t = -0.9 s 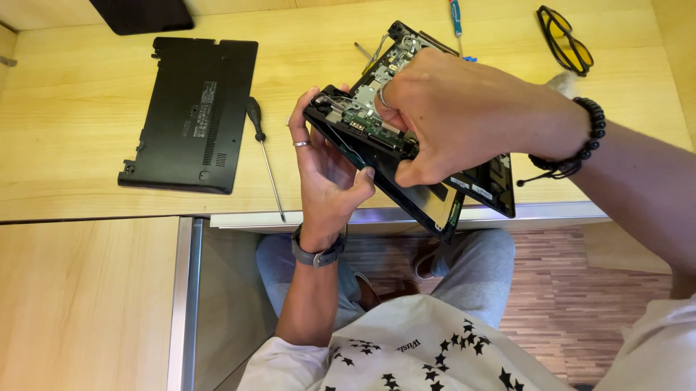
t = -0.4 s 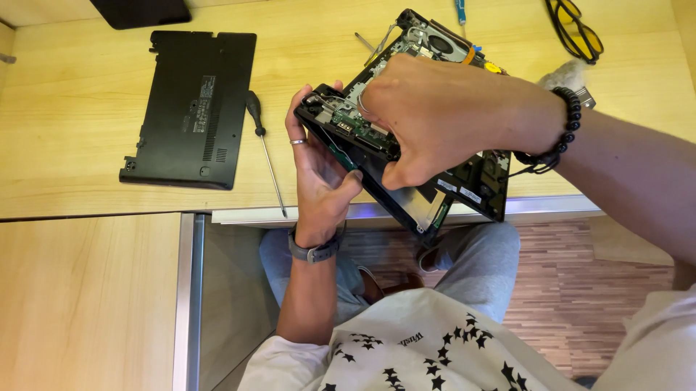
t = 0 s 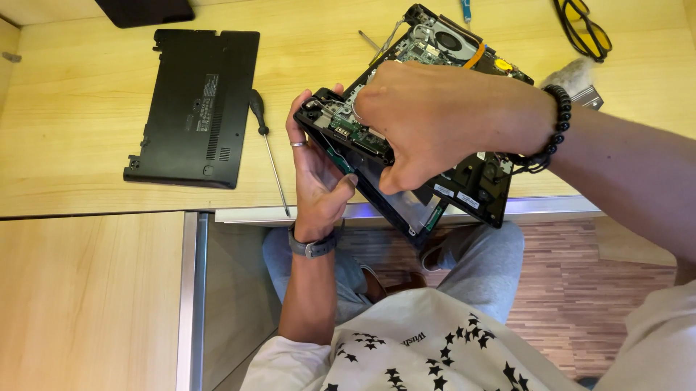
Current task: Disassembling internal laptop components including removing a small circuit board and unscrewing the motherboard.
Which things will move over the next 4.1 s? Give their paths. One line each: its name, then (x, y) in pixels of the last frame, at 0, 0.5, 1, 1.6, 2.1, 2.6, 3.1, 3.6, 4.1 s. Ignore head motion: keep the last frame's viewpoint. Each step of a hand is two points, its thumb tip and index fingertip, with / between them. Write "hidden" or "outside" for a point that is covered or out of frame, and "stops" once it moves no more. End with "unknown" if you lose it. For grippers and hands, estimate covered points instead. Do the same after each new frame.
open laptop with exposed motherboard: (413, 124) (408, 123) (401, 132) (391, 118) (388, 121) (402, 130) (407, 128) (412, 126) (414, 127)
small wireless card with white label: hidden hidden hidden (387, 104) (371, 104) (366, 103) (378, 97) (375, 106) (382, 105)
left hand: (359, 170)/(310, 95) (359, 180)/(304, 101) (363, 185)/(300, 102) (344, 171)/(286, 100) (321, 152)/(282, 89) (327, 151)/(298, 86) (329, 151)/(301, 91) (333, 148)/(302, 96) (333, 149)/(304, 99)
right hand: (391, 177)/(422, 131) (380, 185)/(412, 145) (377, 201)/(411, 161) (337, 203)/(356, 170) (381, 117)/(373, 81) (381, 99)/(366, 92) (393, 95)/(370, 87) (393, 102)/(372, 92) (424, 109)/(416, 74)

